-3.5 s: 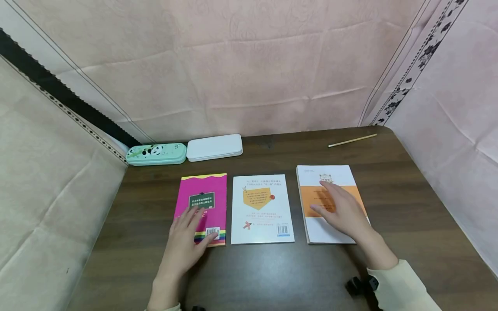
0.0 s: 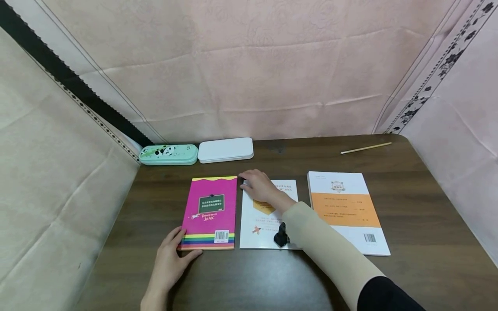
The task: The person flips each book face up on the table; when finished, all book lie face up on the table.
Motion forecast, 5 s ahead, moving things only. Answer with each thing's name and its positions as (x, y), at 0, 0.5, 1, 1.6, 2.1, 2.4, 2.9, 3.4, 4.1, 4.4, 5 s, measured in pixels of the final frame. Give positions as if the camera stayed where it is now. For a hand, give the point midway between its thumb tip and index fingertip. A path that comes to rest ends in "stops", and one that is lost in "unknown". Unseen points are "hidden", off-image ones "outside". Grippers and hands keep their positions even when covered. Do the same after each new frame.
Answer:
pink ABC book: (211, 212) (211, 212) (211, 214) (206, 199) (205, 195) (215, 205) (222, 218) (223, 220) (219, 218) (215, 216) (211, 210)
left hand: (191, 238) (192, 238) (190, 239) (178, 236) (186, 234) (189, 230) (183, 227) (187, 237) stops
right hand: (238, 181) (233, 181) (233, 180) (227, 165) (227, 154) (229, 161) (231, 177) (251, 192) (248, 196) (241, 190) (235, 183)

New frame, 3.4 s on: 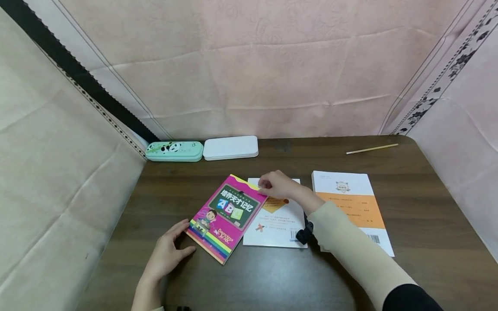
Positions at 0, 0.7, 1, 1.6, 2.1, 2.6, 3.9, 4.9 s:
pink ABC book: (227, 217) (223, 215) (219, 213) (216, 207) (214, 204) stops
left hand: (191, 233) (195, 235) (195, 235) (194, 231) (193, 226) (193, 227) (231, 221) (254, 235)
right hand: (255, 190) (252, 194) (246, 188) (240, 180) (237, 177) (237, 176) (274, 178) (292, 183)

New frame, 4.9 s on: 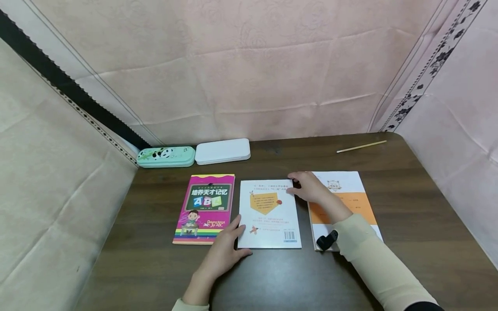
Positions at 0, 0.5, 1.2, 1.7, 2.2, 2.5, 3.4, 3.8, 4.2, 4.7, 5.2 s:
white cartoon cat book: (268, 213) (269, 213) (268, 207) (269, 202) (267, 196) (267, 194) (264, 192) (262, 196) (259, 197) (256, 204) (256, 205)
left hand: (248, 237) (247, 236) (243, 233) (239, 227) (237, 224) (237, 223) (240, 225) (241, 226) (233, 220) (231, 221) (219, 211)
right hand: (285, 184) (289, 183) (291, 178) (292, 171) (292, 166) (293, 160) (289, 157) (286, 160) (276, 167) (269, 177) (286, 191)

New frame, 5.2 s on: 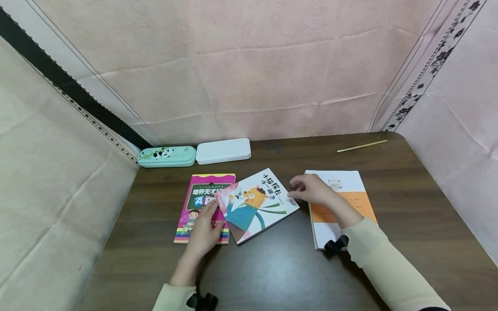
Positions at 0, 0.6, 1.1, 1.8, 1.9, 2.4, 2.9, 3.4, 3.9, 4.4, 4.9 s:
white cartoon cat book: (257, 204) (258, 204) (262, 207) (270, 206) stops
left hand: (220, 211) (222, 207) (229, 215) (243, 226) (245, 226) (247, 223) (260, 217) (278, 223) (296, 229) (308, 233) (319, 242)
right hand: (287, 191) (292, 207) (293, 197) (291, 182) (291, 180) (294, 175) (309, 175) (326, 175) (337, 174) (347, 177) (350, 177)

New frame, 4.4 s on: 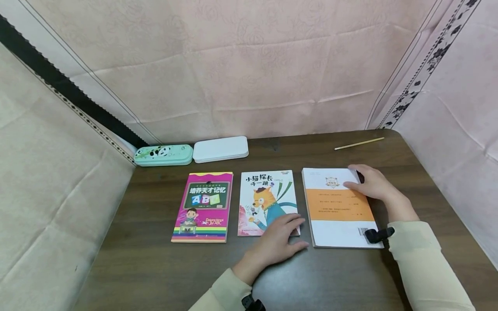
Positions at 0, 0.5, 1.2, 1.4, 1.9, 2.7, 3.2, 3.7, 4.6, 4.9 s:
orange and white illustrated book: (340, 206) (340, 206) (341, 206) (343, 207) (342, 203) (337, 184) (331, 186) (325, 200) (320, 208) (319, 209)
left hand: (305, 231) (316, 240) (315, 239) (314, 239) (314, 235) (303, 216) (305, 221) (290, 211) (280, 208) (283, 208)
right hand: (344, 175) (347, 174) (357, 173) (359, 176) (366, 170) (364, 150) (358, 148) (335, 157) (344, 188) (360, 196)

